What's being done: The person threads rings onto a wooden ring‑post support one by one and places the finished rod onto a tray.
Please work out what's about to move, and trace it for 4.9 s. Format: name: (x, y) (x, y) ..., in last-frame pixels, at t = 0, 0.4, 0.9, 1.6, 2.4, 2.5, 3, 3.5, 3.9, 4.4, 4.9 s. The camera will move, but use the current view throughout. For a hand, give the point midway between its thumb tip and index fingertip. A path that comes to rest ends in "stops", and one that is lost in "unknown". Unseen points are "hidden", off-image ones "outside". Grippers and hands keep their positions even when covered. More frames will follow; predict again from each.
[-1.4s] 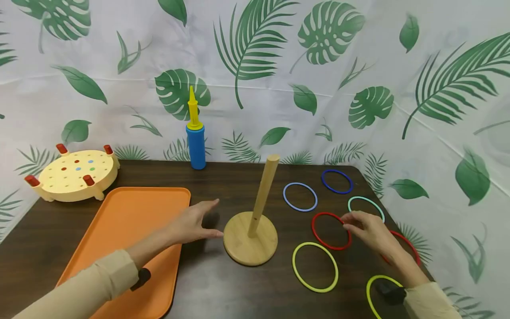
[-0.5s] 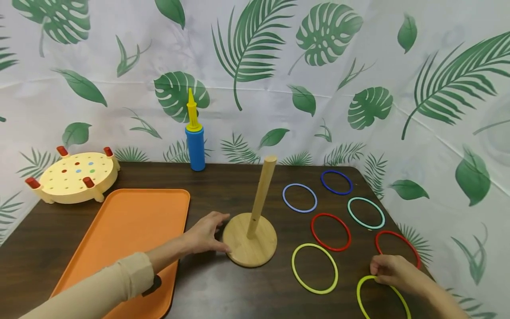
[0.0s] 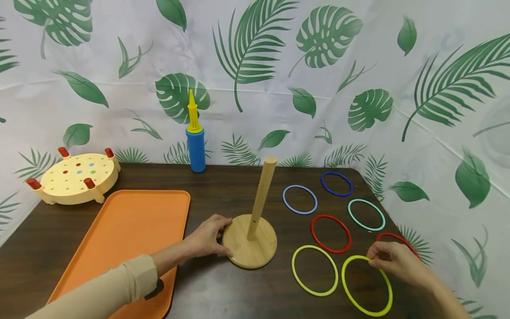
bright yellow plastic ring: (367, 286) (341, 228) (313, 178) (268, 185) (255, 228) (254, 230) (250, 239) stops
right hand: (371, 261) (352, 211) (324, 165) (282, 171) (269, 214) (268, 216) (264, 221) (265, 222) (265, 223) (271, 218) (291, 224)

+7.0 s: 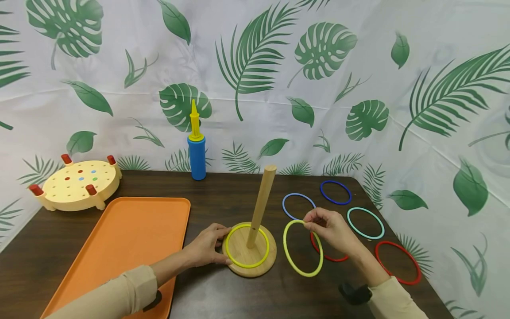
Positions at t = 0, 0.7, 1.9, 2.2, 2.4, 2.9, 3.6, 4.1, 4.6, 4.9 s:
pale yellow-green plastic ring: (303, 248) (296, 193) (256, 235) (253, 242) (252, 245) (249, 245) stops
right hand: (307, 225) (306, 172) (267, 217) (265, 224) stops

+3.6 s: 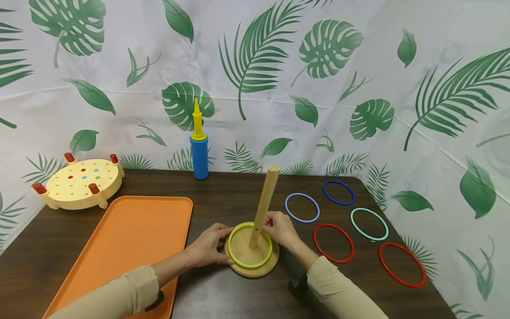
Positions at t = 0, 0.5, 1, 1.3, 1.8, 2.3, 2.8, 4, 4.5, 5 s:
red plastic ring: (334, 243) (334, 243) (334, 243) (334, 243) (334, 243) (334, 243) (334, 243) (331, 233) (320, 200) (304, 185)
right hand: (267, 228) (267, 227) (266, 227) (268, 224) (298, 217) (344, 222) (350, 234) (347, 223) (335, 190) (317, 173)

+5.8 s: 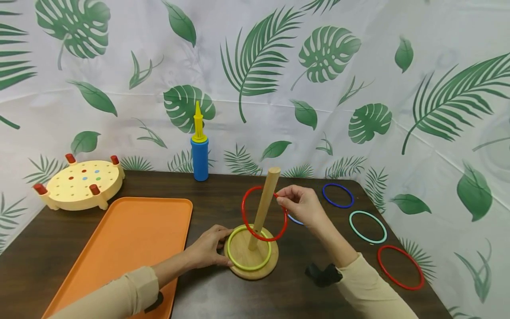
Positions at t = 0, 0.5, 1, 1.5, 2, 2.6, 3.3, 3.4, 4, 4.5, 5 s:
red plastic ring: (265, 214) (253, 242) (250, 246) stops
right hand: (279, 199) (268, 226) (266, 230) (266, 230) (266, 231) (265, 232) (264, 231) (264, 231) (269, 226) (325, 220) (388, 242)

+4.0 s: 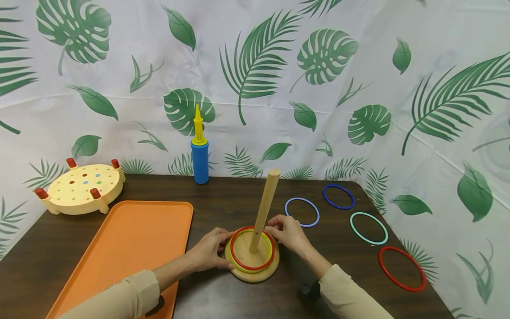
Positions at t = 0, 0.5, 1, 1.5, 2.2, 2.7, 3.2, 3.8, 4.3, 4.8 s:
red plastic ring: (402, 269) (402, 269) (402, 269) (403, 268) (403, 268) hidden hidden (357, 214) (316, 186) (282, 189)
right hand: (270, 228) (326, 221) (389, 243) (423, 265) (425, 279) unknown

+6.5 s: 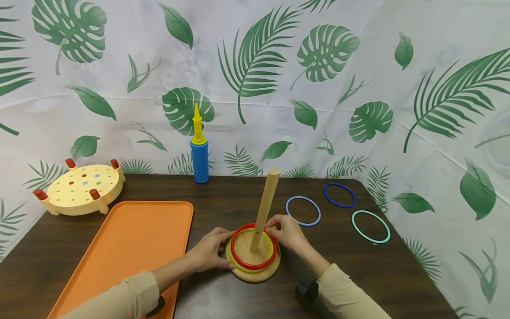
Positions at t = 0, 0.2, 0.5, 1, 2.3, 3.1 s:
right hand: (269, 230) (269, 230) (269, 231) (273, 227) (376, 222) (393, 231)

